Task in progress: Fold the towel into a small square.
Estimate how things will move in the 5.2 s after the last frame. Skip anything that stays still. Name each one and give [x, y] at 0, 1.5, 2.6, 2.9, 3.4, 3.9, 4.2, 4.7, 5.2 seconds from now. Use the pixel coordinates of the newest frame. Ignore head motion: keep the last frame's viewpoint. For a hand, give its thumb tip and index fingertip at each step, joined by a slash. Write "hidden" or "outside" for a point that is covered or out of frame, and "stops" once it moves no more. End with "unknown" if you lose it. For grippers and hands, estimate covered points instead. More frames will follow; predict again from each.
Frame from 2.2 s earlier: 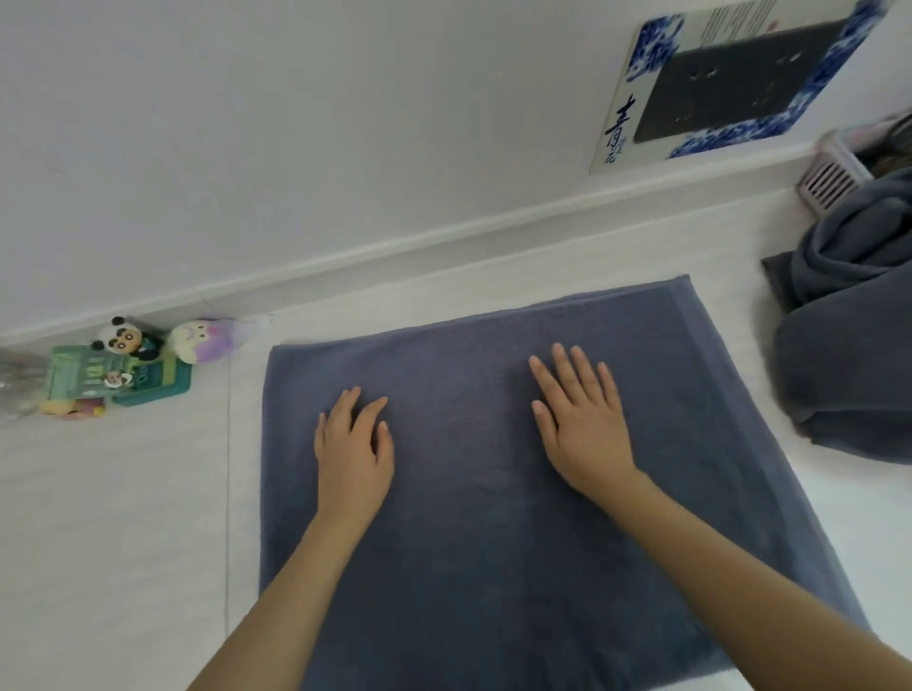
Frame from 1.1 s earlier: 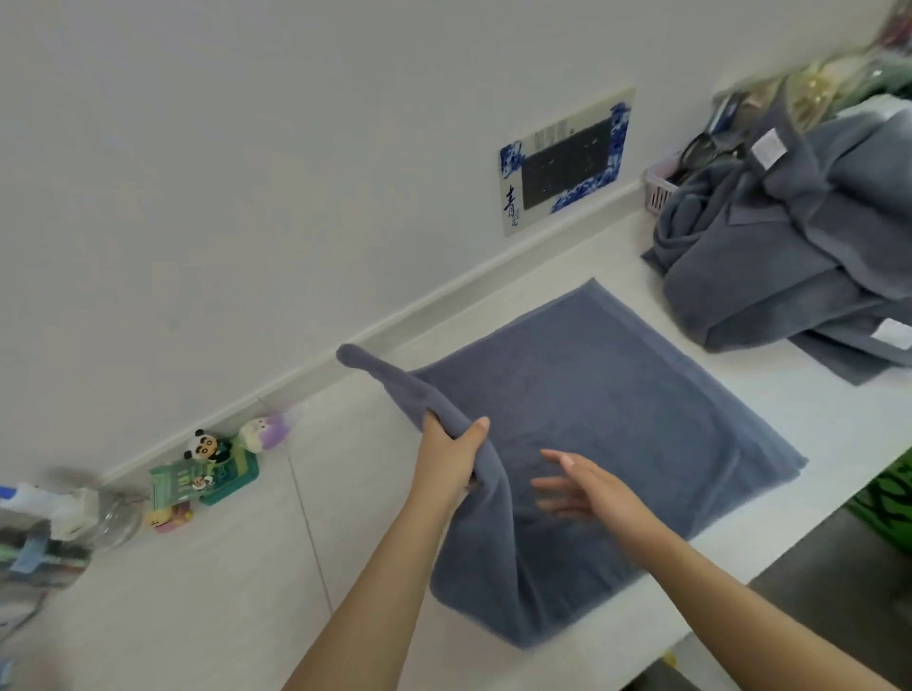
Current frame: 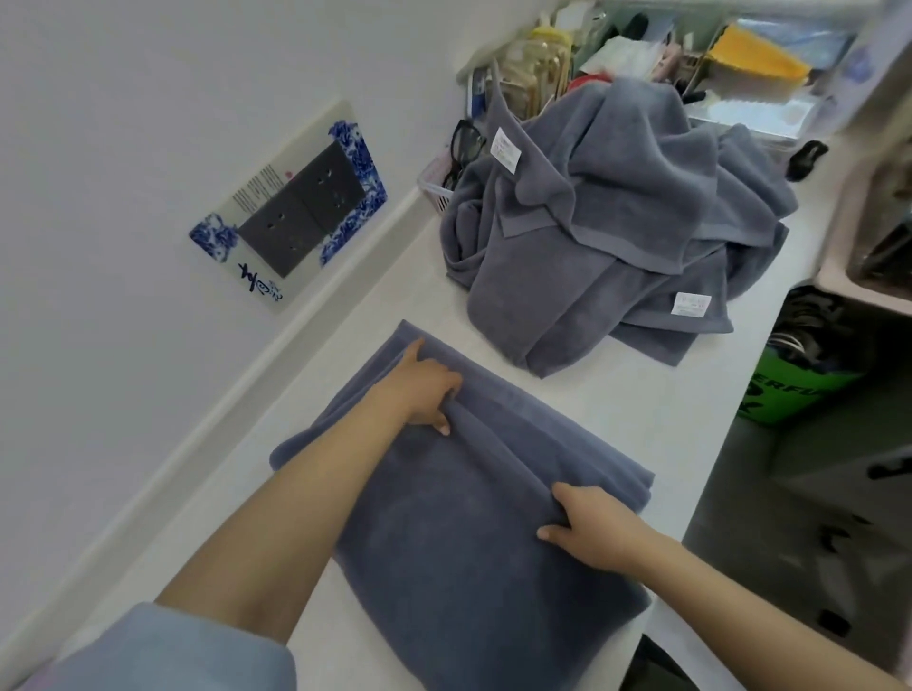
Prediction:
blue-gray towel: [463, 513] [382, 656] [382, 612] [390, 616] [395, 602] [395, 602] [400, 606] [369, 686] [364, 594]
left hand: [452, 424]/[449, 396] outside outside outside outside/[336, 651] outside outside outside [252, 591]/[254, 602]
right hand: [533, 523]/[553, 520] [493, 506]/[490, 510] [526, 521]/[545, 526] [535, 536]/[543, 516] [451, 574]/[439, 527] [500, 687]/[492, 647] [516, 678]/[514, 661] [434, 634]/[455, 629] [334, 515]/[343, 488]

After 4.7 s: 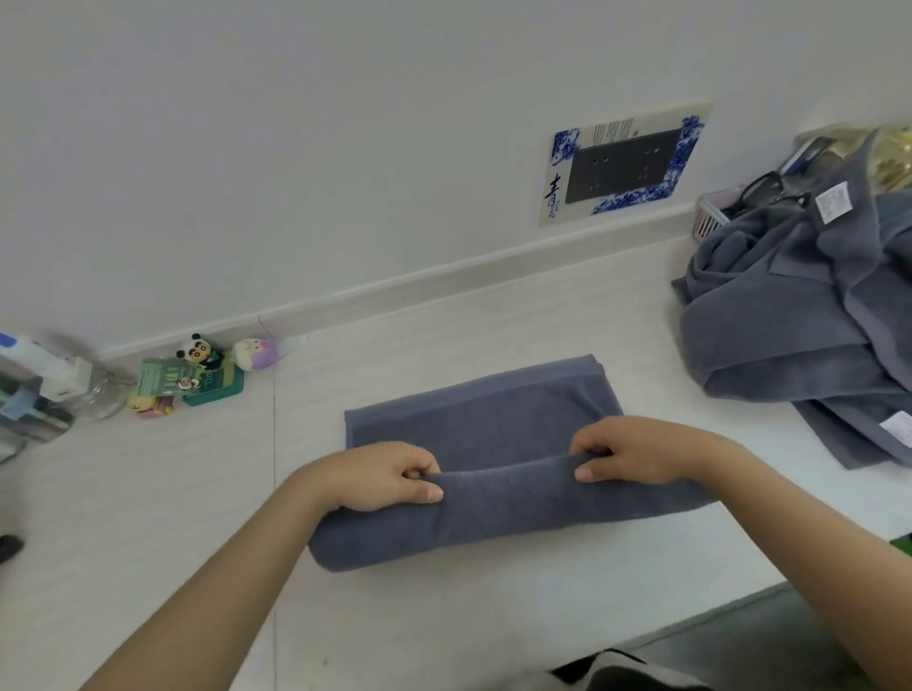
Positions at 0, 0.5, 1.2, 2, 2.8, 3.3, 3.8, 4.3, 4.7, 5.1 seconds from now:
blue-gray towel: [502, 470] [481, 441] [482, 439] [457, 326] [486, 455] [486, 455] [497, 444] [559, 420] [582, 409] [586, 416]
left hand: [444, 489]/[436, 493] [425, 381]/[414, 391] [424, 411]/[405, 391] [394, 299]/[362, 324] [456, 420]/[450, 398] [401, 452]/[378, 429] [382, 425]/[367, 434] [517, 349]/[471, 335] [649, 365]/[606, 336] [635, 369]/[609, 367]
right hand: [572, 469]/[597, 472] [499, 377]/[509, 367] [513, 378]/[521, 364] [515, 295]/[522, 293] [489, 411]/[488, 409] [523, 408]/[531, 376] [454, 418]/[450, 391] [626, 388]/[597, 398] [682, 388]/[615, 408] [650, 376]/[619, 394]

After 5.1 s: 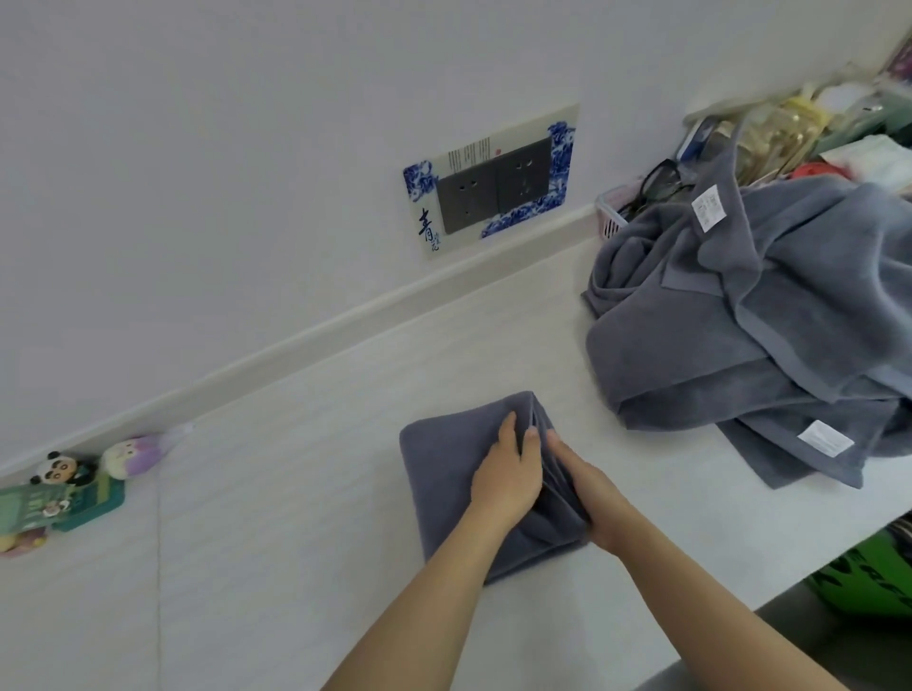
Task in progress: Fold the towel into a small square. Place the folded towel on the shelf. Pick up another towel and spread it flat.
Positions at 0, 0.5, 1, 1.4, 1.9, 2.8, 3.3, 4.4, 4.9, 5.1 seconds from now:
blue-gray towel: [484, 484] [498, 488] [488, 488] [409, 549] outside outside outside stops
left hand: [529, 423]/[512, 415] [492, 467]/[472, 426] [453, 486]/[405, 460] [370, 549]/[362, 548] outside outside outside outside [241, 539]/[267, 510] [433, 477]/[446, 462]
right hand: [543, 432]/[518, 452] [540, 479]/[540, 424] [528, 454]/[539, 403] [431, 507]/[456, 517] outside/[26, 636] outside outside outside [274, 518]/[281, 484] [482, 464]/[470, 438]

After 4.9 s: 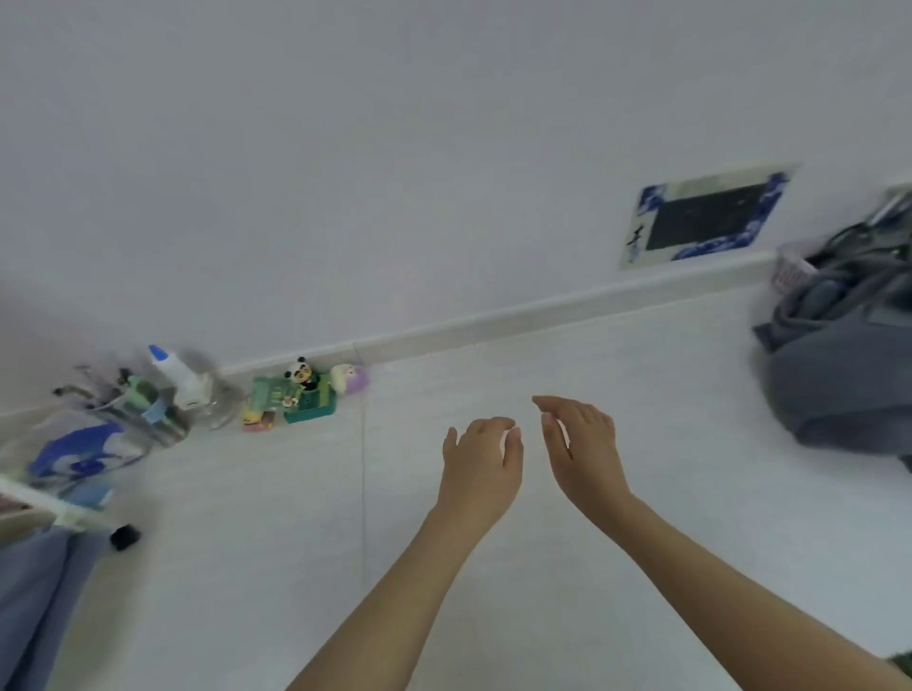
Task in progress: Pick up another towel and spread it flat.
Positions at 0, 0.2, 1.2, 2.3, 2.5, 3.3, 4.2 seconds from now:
gray towel: [848, 378] [848, 378] outside [545, 506] [488, 524] [405, 519] [333, 563]
left hand: [511, 425]/[514, 417] [667, 417]/[665, 415] outside [314, 496]/[331, 516] [258, 542]/[275, 573] [184, 546]/[144, 542] [251, 634]/[210, 609]
right hand: [547, 412]/[529, 400] [722, 411]/[691, 400] outside [560, 480]/[542, 450] [494, 480]/[493, 451] [397, 417]/[395, 396] [364, 546]/[377, 530]

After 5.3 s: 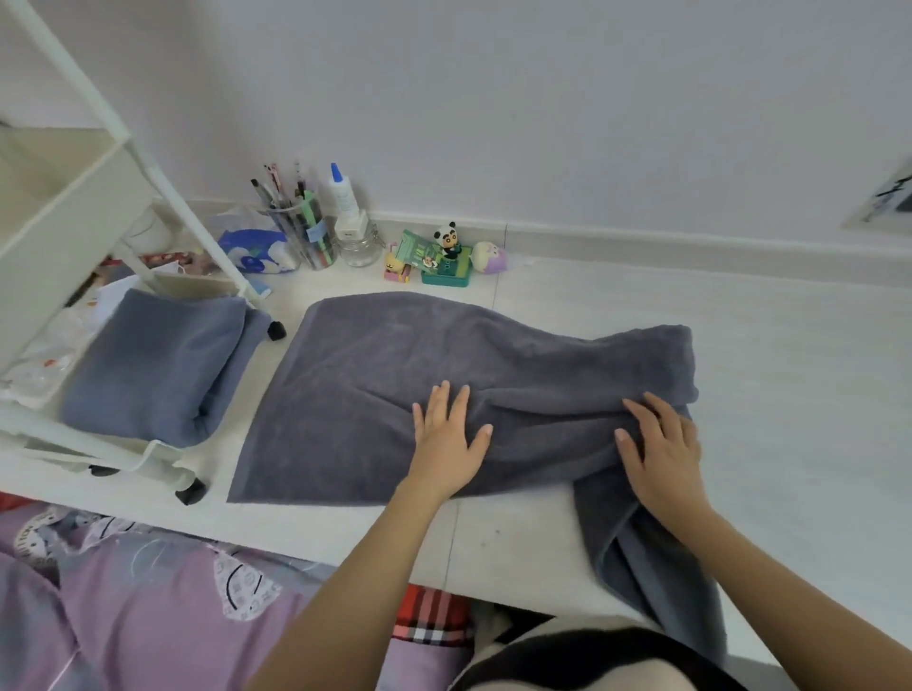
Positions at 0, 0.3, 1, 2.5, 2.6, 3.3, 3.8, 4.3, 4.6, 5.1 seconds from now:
gray towel: [499, 413] [539, 416] [599, 397] [655, 408] [689, 406] [704, 424] [724, 426] [870, 465] [795, 451] [838, 451]
left hand: [488, 420]/[466, 381] [636, 436]/[623, 405] [561, 324]/[592, 339] [813, 397]/[797, 406] [849, 391]/[821, 399] [856, 386]/[792, 342] [897, 315]/[886, 328] outside outside outside
right hand: [622, 432]/[627, 405] [683, 432]/[679, 438] [813, 313]/[781, 351] [835, 396]/[835, 401] [877, 384]/[880, 388] outside outside outside outside outside

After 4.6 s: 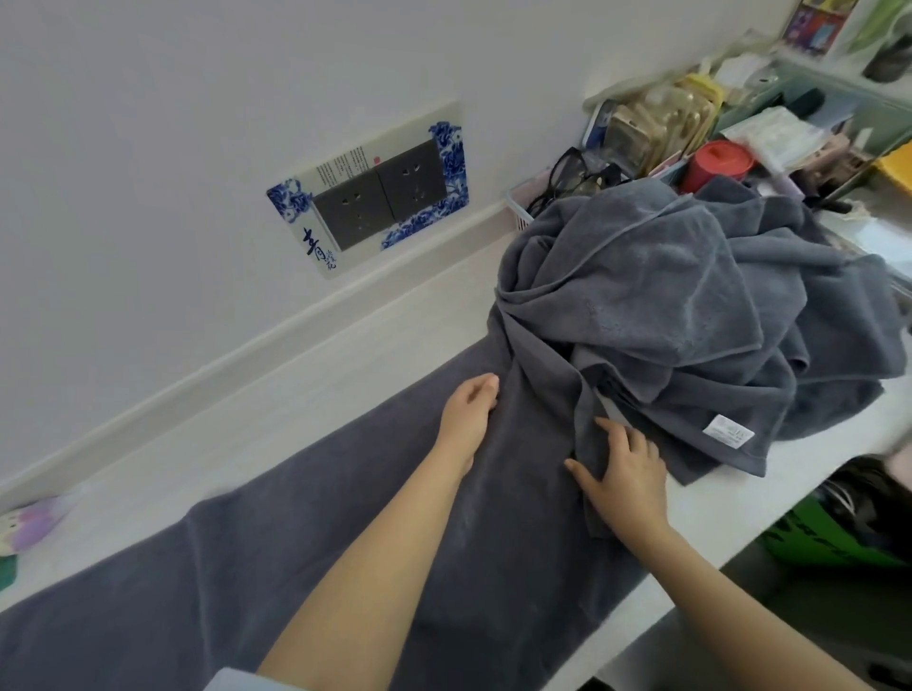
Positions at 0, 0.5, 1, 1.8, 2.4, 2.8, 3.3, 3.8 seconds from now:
gray towel: [370, 549] [397, 523] [388, 513] outside outside outside [328, 577] [326, 552]
left hand: [493, 377]/[497, 376] [571, 343]/[541, 367] [535, 354]/[536, 363] [166, 440]/[191, 443] outside outside [249, 580]/[246, 577] [210, 578]/[184, 547]
right hand: [568, 462]/[602, 423] [568, 472]/[601, 443] [586, 460]/[591, 459] [297, 555]/[286, 548] outside outside/[212, 618] [411, 508]/[393, 476] [291, 634]/[340, 529]

